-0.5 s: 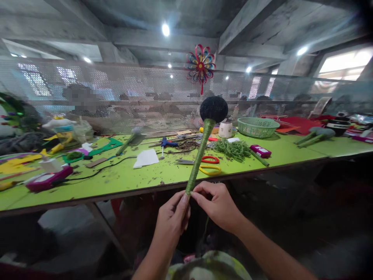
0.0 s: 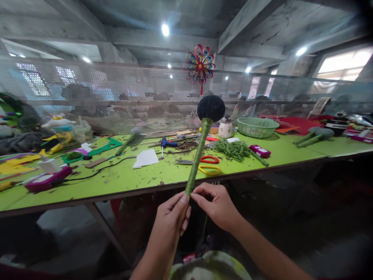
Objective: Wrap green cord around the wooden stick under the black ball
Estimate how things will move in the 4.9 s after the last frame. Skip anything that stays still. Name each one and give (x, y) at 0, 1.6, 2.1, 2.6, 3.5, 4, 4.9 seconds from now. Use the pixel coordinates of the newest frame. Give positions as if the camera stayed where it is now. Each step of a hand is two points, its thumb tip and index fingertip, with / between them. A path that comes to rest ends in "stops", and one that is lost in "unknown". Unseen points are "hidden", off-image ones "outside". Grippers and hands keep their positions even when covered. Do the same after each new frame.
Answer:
wooden stick with black ball and green wrapping: (196, 161) (163, 162) (157, 145) (151, 143) (152, 144) stops
blue hot glue gun: (168, 143) (168, 143) (168, 143) (163, 144) (181, 152) (177, 156) (178, 157)
green cord strand: (205, 222) (163, 214) (154, 189) (150, 180) (151, 181) stops
left hand: (189, 196)/(193, 193) (155, 197)/(156, 194) (147, 172)/(151, 173) (146, 164)/(150, 170) (150, 158)/(154, 162) stops
right hand: (194, 196)/(191, 201) (193, 154)/(192, 158) unknown

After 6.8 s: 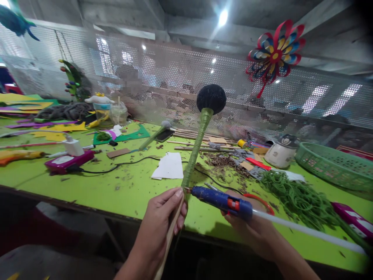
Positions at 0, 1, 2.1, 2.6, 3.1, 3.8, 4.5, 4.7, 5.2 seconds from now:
wooden stick with black ball and green wrapping: (192, 162) (190, 165) (176, 166) (195, 180) (222, 222) (228, 222) (228, 223) (231, 223) (240, 232)
blue hot glue gun: (226, 202) (232, 204) (196, 150) stops
green cord strand: hidden hidden (171, 204) (184, 244) outside outside outside outside outside
left hand: (185, 192)/(188, 200) (180, 194)/(189, 195) (169, 197)/(172, 209) (185, 228)/(185, 221) outside/(208, 268) outside/(219, 273) outside outside outside
right hand: (227, 213)/(225, 217) (233, 220)/(225, 206) (200, 152)/(199, 152) (184, 238)/(189, 239) outside (235, 278)/outside outside outside outside

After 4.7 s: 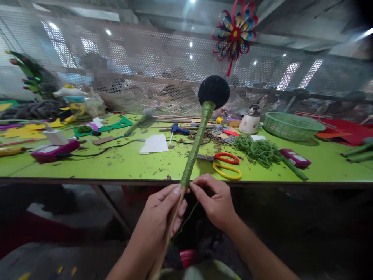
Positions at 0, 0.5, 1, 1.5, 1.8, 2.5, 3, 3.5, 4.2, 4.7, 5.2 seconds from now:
wooden stick with black ball and green wrapping: (193, 157) (197, 159) (197, 162) (201, 162) (199, 161) (189, 160) (188, 163) (184, 165) (184, 166) (189, 169) (195, 171)
green cord strand: (192, 212) (196, 213) (197, 214) (198, 215) (198, 218) (194, 220) (191, 219) (188, 221) (187, 225) (190, 232) (195, 234)
left hand: (182, 188)/(190, 191) (185, 189)/(190, 199) (193, 200)/(185, 203) (193, 196)/(194, 197) (191, 195)/(193, 208) (184, 199)/(181, 199) (179, 199)/(182, 197) (183, 205)/(176, 205) (177, 205)/(180, 205) (177, 211)/(180, 216) (186, 214)/(186, 223)
right hand: (193, 188)/(192, 191) (195, 192)/(195, 194) (198, 194)/(197, 197) (198, 193)/(196, 194) (196, 192)/(194, 195) (192, 194)/(191, 197) (191, 194)/(191, 198) (187, 196)/(187, 200) (185, 199)/(186, 202) (188, 206)/(189, 209) (195, 208)/(193, 212)

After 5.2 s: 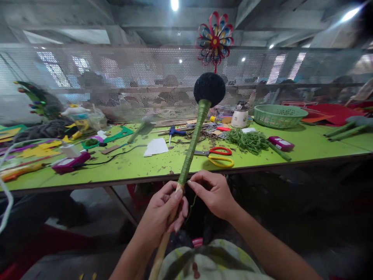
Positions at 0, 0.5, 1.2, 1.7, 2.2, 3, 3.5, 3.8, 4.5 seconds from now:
green cord strand: (193, 202) (194, 203) (195, 202) (197, 206) (195, 207) (197, 206) (194, 206) (196, 206) (200, 207)
left hand: (185, 190)/(186, 196) (185, 188)/(191, 188) (188, 191)/(192, 192) (189, 191)/(190, 188) (188, 193)/(192, 194) (185, 193)/(182, 198) (182, 192)/(188, 196) stops

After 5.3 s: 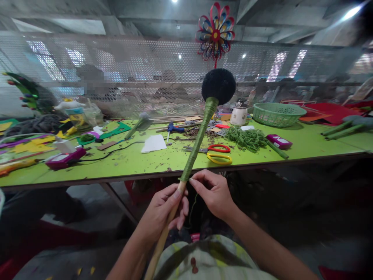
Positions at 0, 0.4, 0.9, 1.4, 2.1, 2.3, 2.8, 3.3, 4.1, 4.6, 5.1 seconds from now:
wooden stick with black ball and green wrapping: (192, 158) (193, 157) (200, 158) (205, 159) (198, 159) (196, 159) (196, 161) (195, 160) (198, 160) (194, 160) (195, 161)
green cord strand: (194, 204) (196, 204) (196, 202) (194, 206) (191, 213) (190, 212) (190, 211) (191, 210) (193, 213) stops
left hand: (183, 190)/(188, 196) (181, 190)/(191, 192) (187, 191)/(191, 198) (191, 195)/(191, 195) (182, 191)/(185, 193) (182, 189)/(185, 195) (186, 192)/(185, 196) (183, 190)/(185, 202) (188, 195)/(187, 202) (184, 193)/(187, 192) (184, 195)/(187, 192)
right hand: (192, 182)/(192, 186) (192, 183)/(187, 177) (194, 182)/(190, 179) (195, 183)/(192, 179) (191, 185)/(193, 188) (191, 186)/(192, 189) (191, 188)/(191, 192) (192, 187)/(193, 192) stops

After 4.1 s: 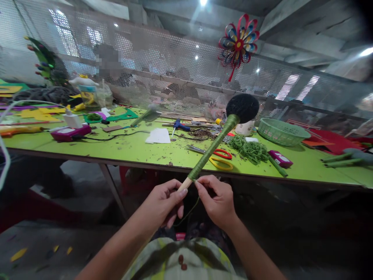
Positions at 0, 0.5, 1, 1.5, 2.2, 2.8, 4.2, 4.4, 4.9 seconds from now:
wooden stick with black ball and green wrapping: (205, 159) (200, 159) (201, 160) (207, 160) (207, 160) (209, 161) (212, 157) stops
left hand: (190, 190)/(187, 197) (187, 187)/(188, 188) (186, 189)/(187, 188) (187, 194)/(190, 192) (188, 193)/(186, 199) (186, 193)/(186, 205) (189, 191)/(192, 197) (189, 190)/(189, 201) (187, 188)/(190, 189)
right hand: (199, 186)/(196, 188) (199, 185)/(194, 187) (200, 184)/(197, 189) (198, 190)/(195, 195) (193, 190)/(194, 194) (194, 188)/(194, 177) (198, 184)/(197, 170) stops

